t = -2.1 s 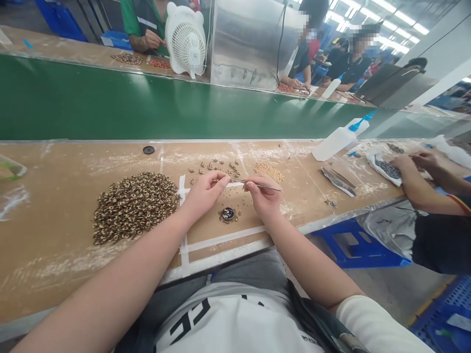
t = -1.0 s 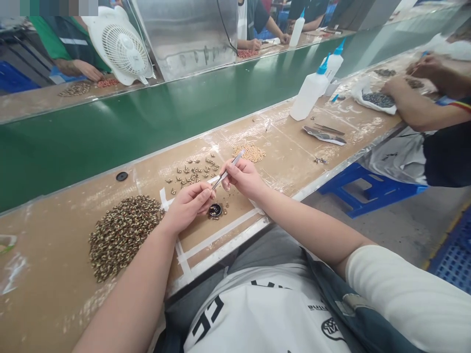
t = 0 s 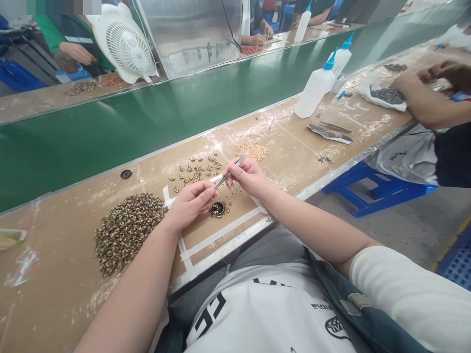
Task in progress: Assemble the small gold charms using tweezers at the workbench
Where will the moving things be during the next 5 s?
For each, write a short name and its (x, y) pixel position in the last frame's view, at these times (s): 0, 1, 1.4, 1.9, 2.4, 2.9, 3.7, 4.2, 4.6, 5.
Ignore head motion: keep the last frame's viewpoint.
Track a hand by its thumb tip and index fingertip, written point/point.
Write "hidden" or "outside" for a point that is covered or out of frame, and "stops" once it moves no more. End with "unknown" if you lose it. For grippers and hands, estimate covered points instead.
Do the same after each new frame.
metal tweezers: (232, 170) (225, 186) (223, 190) (223, 189) (229, 168) (226, 170) (226, 170) (227, 169) (227, 170) (230, 165)
left hand: (216, 189)/(215, 198) (204, 183)/(191, 189) (206, 178)/(205, 184) (205, 179)/(206, 177) (213, 185)/(213, 183) (213, 185)/(207, 185) (216, 187)/(208, 186) (215, 187)/(210, 186) (216, 189)/(208, 185) (214, 186)/(209, 182)
right hand: (228, 166)/(222, 177) (214, 194)/(219, 203) (212, 199)/(220, 206) (213, 195)/(220, 203) (225, 160)/(224, 171) (223, 160)/(223, 171) (221, 161)/(223, 173) (221, 161)/(223, 174) (220, 162)/(224, 175) (224, 158)/(225, 170)

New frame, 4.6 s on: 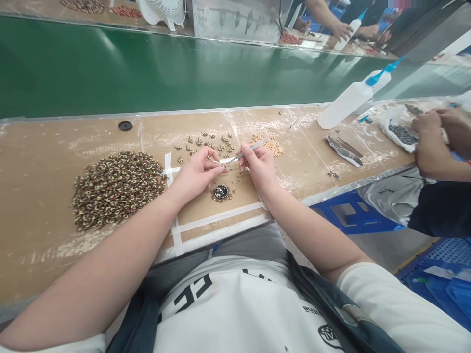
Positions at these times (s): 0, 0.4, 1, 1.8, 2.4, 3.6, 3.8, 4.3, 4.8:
metal tweezers: (245, 153) (250, 148) (248, 150) (248, 149) (248, 150) (260, 139) (259, 140) (262, 138) (257, 141)
left hand: (225, 170)/(217, 163) (224, 166)/(219, 160) (225, 168)/(220, 163) (224, 166)/(219, 163) (223, 166)/(216, 158) (224, 141)/(221, 142) (193, 130)/(187, 131) (158, 179)/(156, 179) (161, 183)/(152, 180)
right hand: (242, 141)/(238, 158) (248, 139)/(240, 153) (246, 139)/(239, 154) (245, 139)/(239, 156) (245, 141)/(239, 157) (263, 128)/(245, 140) (259, 130)/(244, 138) (253, 134)/(245, 136) (259, 133)/(244, 137)

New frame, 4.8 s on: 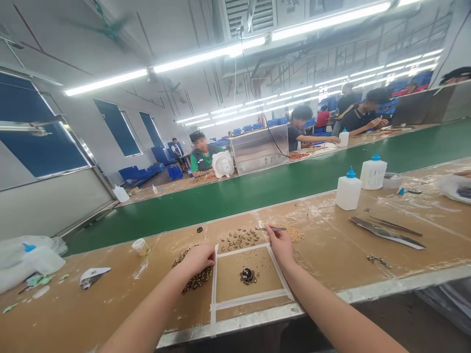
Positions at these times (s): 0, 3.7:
metal tweezers: (272, 229) (284, 227)
left hand: (216, 263)/(212, 260) (236, 236)/(241, 239)
right hand: (267, 225)/(265, 227) (275, 220)/(281, 234)

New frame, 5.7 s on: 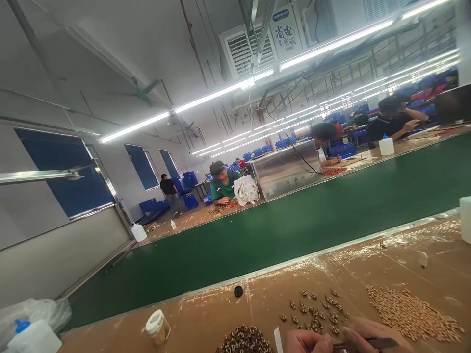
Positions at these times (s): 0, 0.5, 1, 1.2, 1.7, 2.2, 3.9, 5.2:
metal tweezers: hidden hidden (348, 335) (355, 324) (352, 311) (356, 313) (369, 318) outside
small gold charm: hidden hidden (325, 335) (322, 333) (322, 332) (329, 334) (341, 337) (336, 331)

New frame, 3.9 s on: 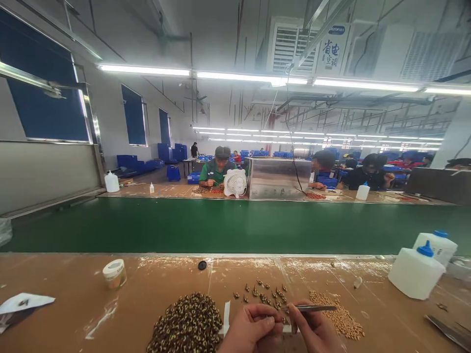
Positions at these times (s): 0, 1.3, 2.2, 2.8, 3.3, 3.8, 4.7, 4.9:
metal tweezers: (311, 309) outside outside outside outside (316, 319) stops
small gold charm: (283, 318) (280, 313) (288, 328) stops
left hand: (272, 316)/(271, 313) (279, 310)/(283, 310) (292, 333)/(288, 326) (288, 329)/(291, 325) (290, 333)/(293, 329) (291, 339)/(294, 334) (293, 326)/(291, 334) (293, 329)/(289, 328)
right hand: (291, 304)/(290, 315) outside outside outside outside (305, 317)/(311, 327) (307, 314)/(313, 325) (304, 315)/(308, 326)

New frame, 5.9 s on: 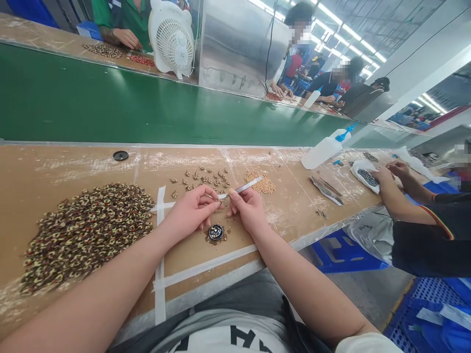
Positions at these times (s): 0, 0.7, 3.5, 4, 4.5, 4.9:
metal tweezers: (241, 188) (242, 189) hidden hidden hidden (273, 181)

